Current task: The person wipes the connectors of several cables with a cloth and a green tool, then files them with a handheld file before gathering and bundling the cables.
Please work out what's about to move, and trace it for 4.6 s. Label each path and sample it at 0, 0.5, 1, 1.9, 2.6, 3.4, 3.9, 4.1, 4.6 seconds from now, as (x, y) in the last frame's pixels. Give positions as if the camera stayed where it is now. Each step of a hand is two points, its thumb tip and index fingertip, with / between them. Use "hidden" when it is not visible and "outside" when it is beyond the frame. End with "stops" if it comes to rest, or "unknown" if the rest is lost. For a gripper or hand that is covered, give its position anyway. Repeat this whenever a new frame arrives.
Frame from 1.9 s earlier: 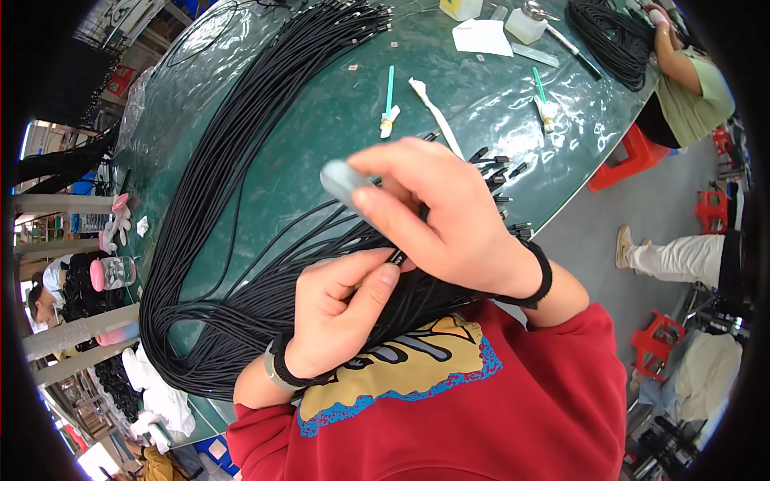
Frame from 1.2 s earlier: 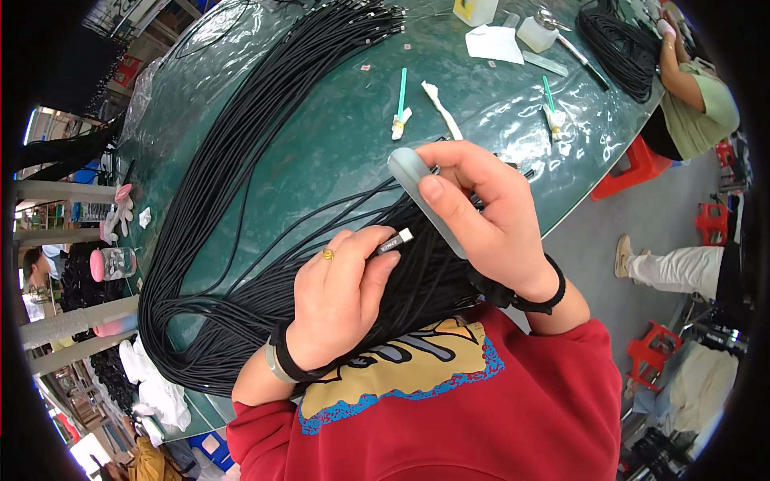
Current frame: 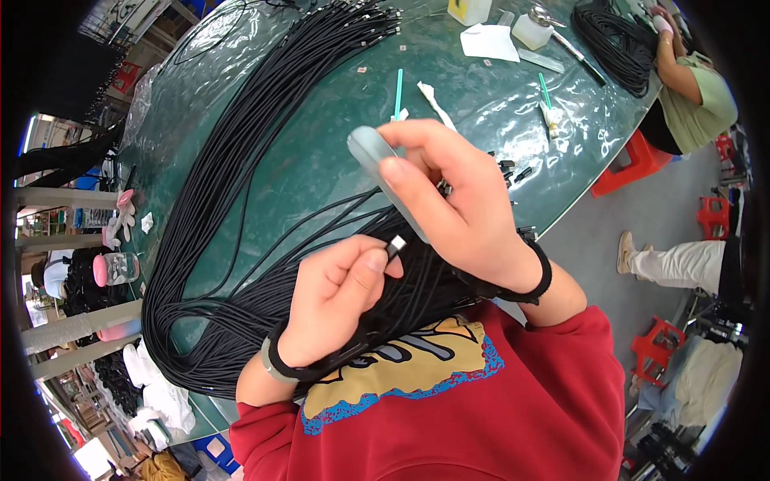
grey-blue flat file: (390, 183) (434, 209) (435, 125) hidden hidden (501, 127) hidden hidden hidden
single black cable: (390, 251) (379, 250) (440, 207) hidden hidden hidden hidden hidden hidden
small bunch of black cables: hidden hidden hidden hidden hidden hidden (181, 170) (169, 188) (218, 148)
left hand: (382, 255)/(396, 270) (363, 247)/(384, 265) (442, 223)/(429, 209) (230, 269)/(199, 231) (232, 210)/(227, 200) (213, 200)/(206, 201) (173, 174)/(182, 196) (179, 176)/(190, 193) (191, 207)/(198, 214)
right hand: (388, 180)/(379, 154) (431, 226)/(418, 200) (449, 130)/(451, 118) (251, 211)/(220, 202) (256, 172)/(247, 172) (253, 142)/(252, 135) (217, 115)/(209, 98) (183, 187)/(196, 186) (317, 21)/(305, 18)

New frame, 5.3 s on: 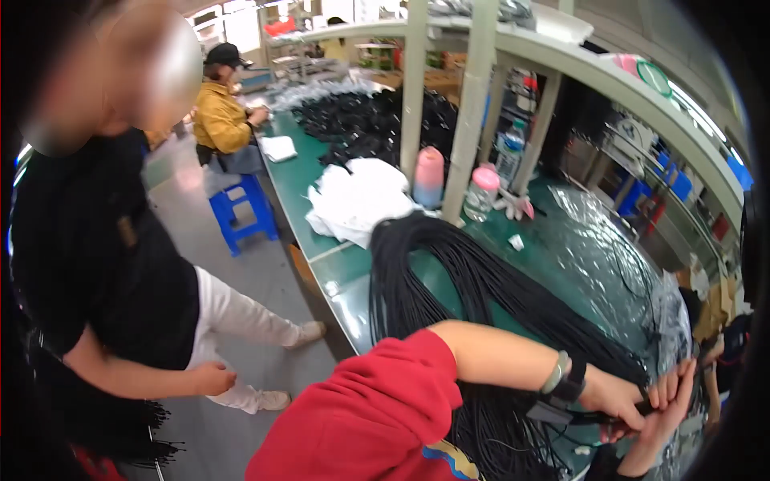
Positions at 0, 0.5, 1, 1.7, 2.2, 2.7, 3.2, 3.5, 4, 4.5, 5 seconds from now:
small bunch of black cables: (614, 414) (619, 424) (628, 430) (632, 392) (616, 378) (602, 337) (602, 328) (602, 323) (606, 332) (606, 346) (601, 344)
left hand: (639, 427)/(624, 433) (633, 441)/(624, 442) (645, 444)/(634, 452) (641, 417)/(628, 427) (661, 338)/(658, 365) (647, 274)/(654, 301) unknown

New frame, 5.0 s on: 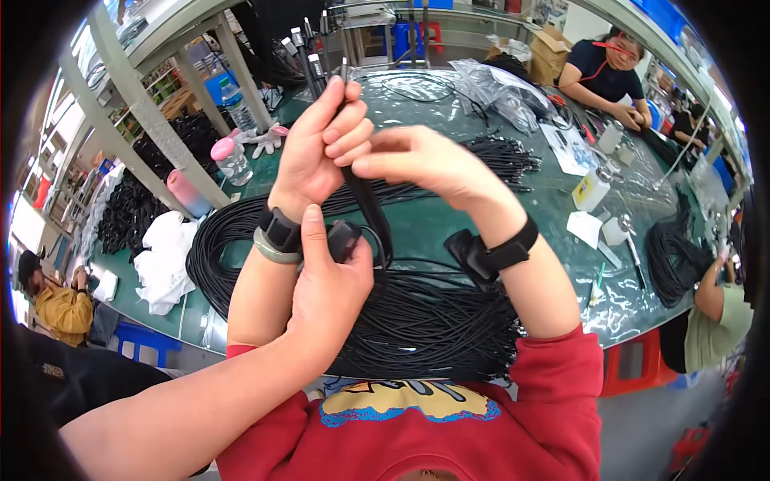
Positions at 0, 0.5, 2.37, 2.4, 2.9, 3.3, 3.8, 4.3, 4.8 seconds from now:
small bunch of black cables: (351, 172) (384, 159) (381, 185) (379, 186) (343, 197) (353, 197) (363, 192) (376, 192) (381, 165)
left hand: (332, 79)/(355, 96) (240, 77)/(291, 55) (368, 162)/(377, 162) (368, 165)/(376, 165) (336, 174)/(347, 172) (339, 208)/(348, 186) (308, 243)/(318, 226) (396, 243)/(427, 248) (321, 184)/(326, 140)
right hand: (364, 150)/(361, 144) (354, 165)/(350, 175) (361, 192)/(365, 190) (359, 196)/(363, 192) (345, 212)/(342, 186) (349, 223)/(347, 211) (352, 217)/(362, 219) (374, 200)/(378, 210) (356, 182)/(357, 184)

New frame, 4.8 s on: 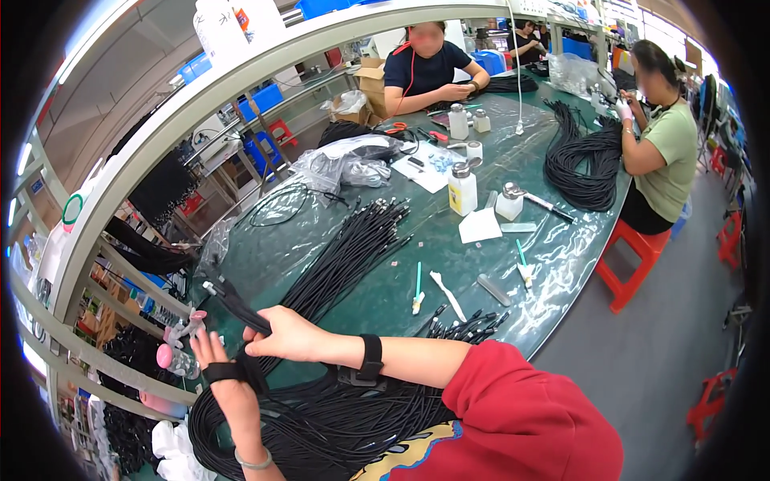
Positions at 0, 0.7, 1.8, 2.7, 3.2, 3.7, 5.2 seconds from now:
small bunch of black cables: (261, 326) (246, 371) (252, 317) (353, 312) (345, 294) (347, 309) (363, 354)
left hand: (232, 365)/(211, 335) (258, 357)/(213, 328) (210, 323)/(215, 304) (365, 298)/(383, 310) (363, 275)/(382, 280) (365, 290)/(386, 294) (366, 309)/(385, 322)
right hand: (251, 352)/(256, 349) (255, 388)/(251, 378) (240, 342)/(242, 336) (327, 187)/(321, 193) (307, 245)/(308, 248) (283, 277)/(286, 260) (301, 320)/(299, 308)

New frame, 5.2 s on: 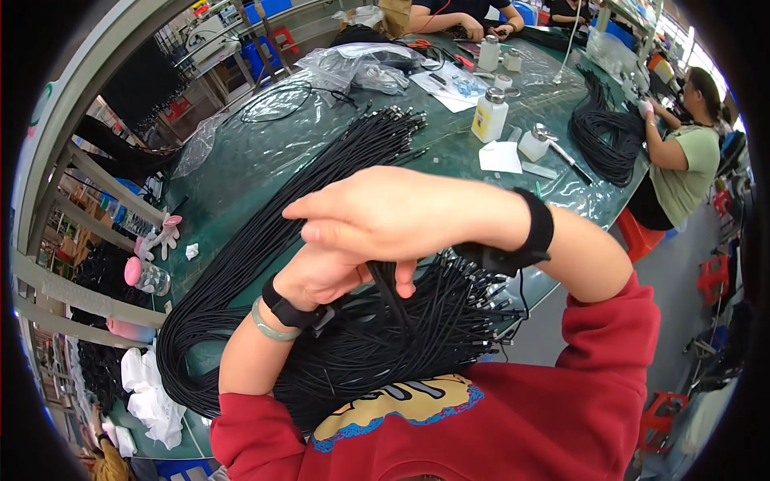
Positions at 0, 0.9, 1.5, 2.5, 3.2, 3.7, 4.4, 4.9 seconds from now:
small bunch of black cables: (383, 274) (382, 276) (336, 232) (301, 238) (305, 238) (293, 236) (307, 250) (305, 237)
left hand: (398, 216)/(414, 236) (413, 288)/(421, 305) (332, 191)/(351, 182) (330, 216)/(328, 200) (317, 207)/(335, 191) (294, 202)/(316, 188) (341, 230)/(331, 211) (314, 206)/(337, 191)
right hand: (313, 219)/(306, 205) (326, 212)/(357, 254) (357, 201)/(352, 209) (341, 238)/(344, 248) (341, 227)/(339, 227) (348, 219)/(353, 241) (351, 264)/(352, 262) (342, 226)/(344, 226)

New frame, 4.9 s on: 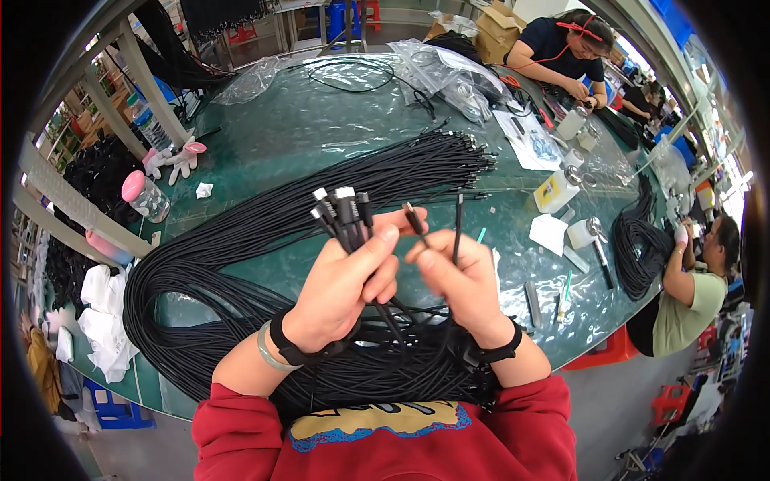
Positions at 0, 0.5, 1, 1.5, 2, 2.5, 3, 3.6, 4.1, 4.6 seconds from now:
small bunch of black cables: (365, 259) (356, 254) (354, 276) (359, 274) (369, 261) (378, 267) (349, 264) (354, 271) (380, 269) (349, 261)
left hand: (395, 233)/(419, 221) (375, 219)/(397, 204) (410, 276)/(400, 236) (413, 264)/(403, 232) (390, 225)/(412, 214) (391, 219)/(420, 212) (407, 254)/(402, 222) (408, 263)/(413, 225) (399, 231)/(426, 218) (375, 231)/(392, 207)
right hand: (412, 265)/(411, 263) (423, 258)/(412, 270) (415, 284)/(401, 289) (409, 287)/(413, 278) (414, 261)/(421, 260) (419, 246)/(411, 253) (408, 290)/(397, 288) (398, 299)/(408, 296) (410, 264)/(401, 251) (415, 269)/(410, 275)

